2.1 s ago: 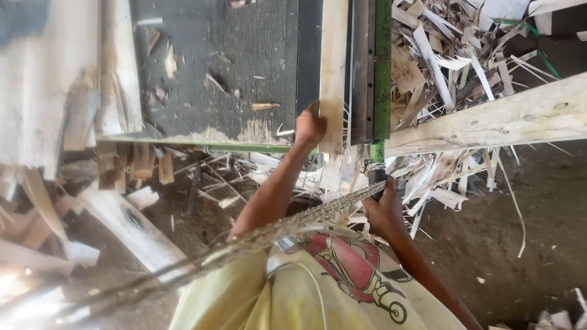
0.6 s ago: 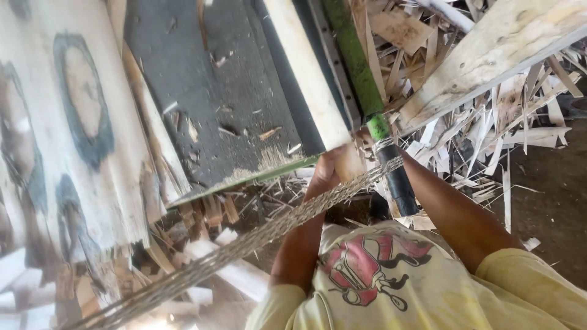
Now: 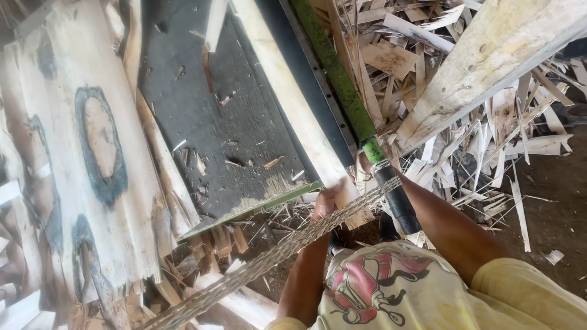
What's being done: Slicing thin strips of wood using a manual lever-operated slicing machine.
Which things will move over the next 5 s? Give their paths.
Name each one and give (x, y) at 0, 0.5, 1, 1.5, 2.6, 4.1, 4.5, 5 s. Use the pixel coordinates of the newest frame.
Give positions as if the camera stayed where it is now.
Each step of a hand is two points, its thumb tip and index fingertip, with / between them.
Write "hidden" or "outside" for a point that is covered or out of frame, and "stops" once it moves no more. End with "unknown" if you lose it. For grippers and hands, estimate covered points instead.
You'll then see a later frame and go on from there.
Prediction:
green cutter lever with blade and black handle: (343, 87) (343, 87) (343, 87) (343, 87) (343, 87) (354, 90) (355, 95) (358, 102)
narrow pale wood veneer strip: (286, 92) (214, 115) (231, 135) (212, 132) (231, 147) (208, 165) (201, 173) (219, 160)
wood veneer strip with dark knot and ragged end: (356, 64) (363, 58) (398, 76) hidden (174, 115) stops
left hand: (339, 180)/(350, 181) (322, 187)/(328, 183) (281, 201)/(273, 193) (253, 211)/(261, 221) (243, 214)/(239, 199) (192, 186)/(191, 187) (234, 159)/(232, 158) (254, 141)/(252, 142)
right hand: (378, 135)/(381, 138) (399, 139)/(401, 143) (449, 140)/(456, 139) unknown

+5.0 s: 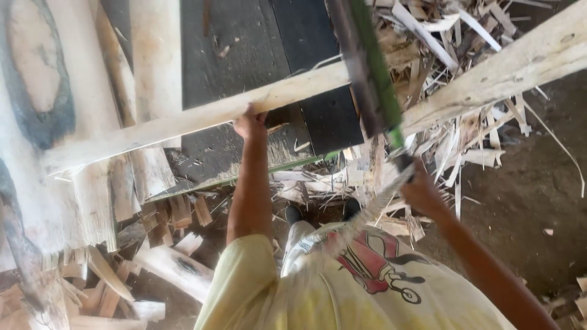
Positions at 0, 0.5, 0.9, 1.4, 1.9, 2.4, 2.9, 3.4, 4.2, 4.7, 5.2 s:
green cutter lever with blade and black handle: (374, 73) (386, 66) (386, 56) (392, 54) (382, 57) (392, 56) (381, 70) (337, 30) stops
narrow pale wood veneer strip: (202, 117) (259, 83) (298, 76) (319, 41) (328, 35) (332, 49) (331, 51) (319, 79) (273, 97) (290, 100) (206, 144)
left hand: (246, 102)/(242, 104) (267, 95)/(257, 94) (323, 184)/(320, 174) (333, 113)/(315, 84) (333, 97)/(324, 70) (334, 94)/(322, 69) (333, 107)/(323, 80) (330, 159)/(324, 148) (315, 159)/(317, 157) (331, 169)/(329, 169) (198, 148)/(198, 144)
right hand: (402, 181)/(405, 153) (418, 182)/(420, 153) (416, 176)/(421, 149) (415, 170)/(422, 143) (404, 170)/(411, 147) (412, 171)/(417, 148) (397, 179)/(403, 162) (402, 160)/(387, 141) (384, 175)/(386, 176) (348, 188)/(340, 178) (350, 203)/(345, 191)

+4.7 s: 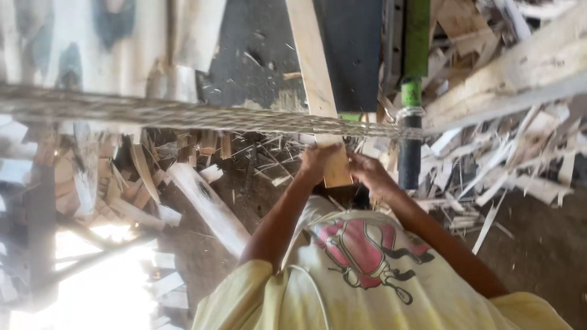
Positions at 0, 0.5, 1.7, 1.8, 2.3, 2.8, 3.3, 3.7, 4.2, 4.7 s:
narrow pale wood veneer strip: (313, 69) (229, 91) hidden hidden hidden hidden hidden hidden hidden hidden
wood veneer strip with dark knot and ragged end: (200, 27) hidden outside outside outside (225, 35) (242, 41) (261, 39) (282, 73) (280, 62)
left hand: (335, 144)/(336, 145) (217, 89)/(220, 88) (175, 87)/(153, 85) (179, 80)/(151, 79) (177, 62)/(172, 66) (279, 201)/(273, 186) (266, 106)/(247, 89) (269, 107)/(268, 100) (279, 152)/(282, 144) (278, 119)/(276, 109)
right hand: (348, 166)/(345, 157) (349, 185)/(349, 173) (259, 203)/(262, 199) (268, 205)/(271, 201) (289, 199)/(293, 194) (283, 157)/(294, 160) (289, 157)/(303, 143) (308, 159)/(313, 164) (315, 140)/(326, 130) (322, 141)/(323, 140)

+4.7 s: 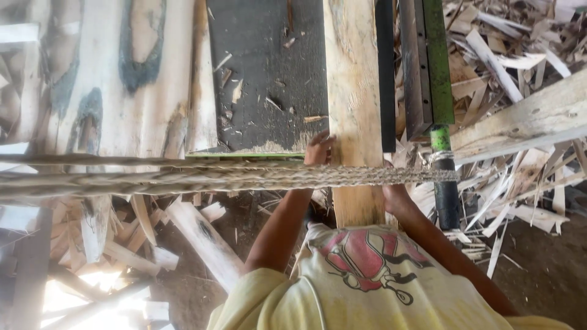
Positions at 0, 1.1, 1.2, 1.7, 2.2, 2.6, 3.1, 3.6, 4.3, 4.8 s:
green cutter lever with blade and black handle: (435, 73) (435, 73) (435, 73) (435, 73) (435, 73) (435, 73) (435, 73) (435, 73) (413, 62) (399, 76)
wood veneer strip with dark knot and ragged end: (353, 92) (351, 81) (350, 83) (274, 129) (129, 124) (178, 34) (324, 53) (348, 69) (370, 57) (369, 70)
left hand: (336, 142)/(333, 133) (340, 146)/(334, 137) (327, 139)/(319, 116) (213, 157)/(216, 133) (165, 158)/(172, 118) (177, 62)/(174, 57) (322, 121)/(324, 122) (346, 167)/(343, 167) (363, 124)/(360, 124) (363, 120)/(358, 118)
right hand: (381, 164)/(377, 162) (373, 165)/(379, 155) (362, 156)/(375, 142) (325, 81)/(333, 52) (199, 91)/(207, 86) (313, 90)/(315, 82) (373, 167)/(375, 170) (425, 163)/(415, 160) (414, 192)/(431, 160) (415, 198)/(429, 166)

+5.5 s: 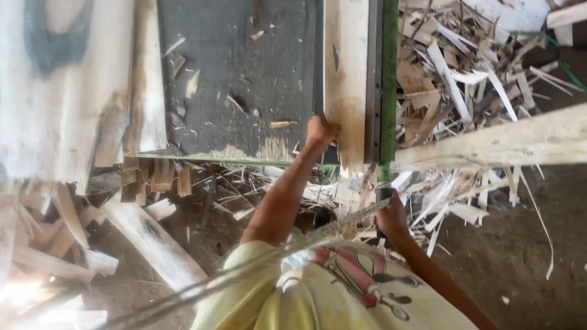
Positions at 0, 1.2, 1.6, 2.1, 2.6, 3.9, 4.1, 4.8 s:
green cutter lever with blade and black handle: (385, 92) (430, 85) (452, 94) (452, 94) (452, 94) (397, 83) (399, 85) (406, 88)
wood veneer strip with dark knot and ragged end: (347, 73) (319, 64) (320, 79) (312, 59) (326, 70) (349, 72) (350, 70) (350, 68)
left hand: (338, 121)/(335, 123) (336, 109)/(327, 108) (339, 113)/(333, 114) (325, 97)/(323, 103) (308, 119)/(313, 121) (340, 141)/(328, 116) (340, 133)/(328, 107) (339, 126)/(328, 99)
right hand: (376, 206)/(381, 189) (397, 196)/(388, 182) (337, 164)/(333, 169) (361, 202)/(367, 201) (379, 218)/(382, 205) (383, 211)/(399, 182) (383, 210)/(398, 183) (380, 205)/(394, 182)

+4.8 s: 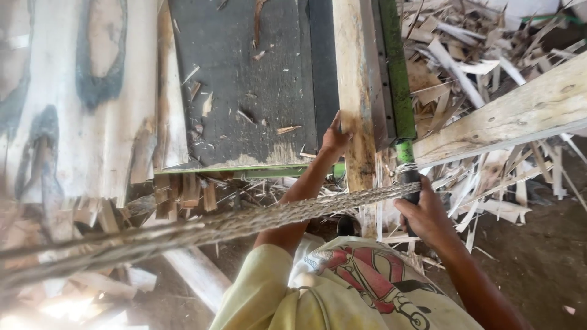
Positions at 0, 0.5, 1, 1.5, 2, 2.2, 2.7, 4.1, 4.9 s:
green cutter lever with blade and black handle: (396, 82) (380, 85) (378, 94) (394, 96) (406, 92) (406, 92) (406, 92) (423, 81) (416, 96)
wood veneer strip with dark knot and ragged end: (354, 78) (351, 84) (352, 92) (344, 95) (349, 98) (352, 98) (336, 98) (249, 122) (228, 85)
left hand: (351, 132)/(338, 109) (349, 127)/(337, 106) (354, 127)/(339, 105) (347, 137)/(343, 130) (351, 141)/(355, 136) (360, 137)/(360, 135) (343, 141)/(344, 135) (311, 113)/(309, 115) (306, 132)/(299, 127)
right hand: (394, 200)/(407, 178) (391, 196)/(402, 177) (387, 198)/(395, 184) (396, 196)/(406, 181) (378, 146)/(379, 145) (385, 143)/(379, 138) (387, 175)/(387, 168) (414, 197)/(428, 157) (407, 197)/(414, 190)

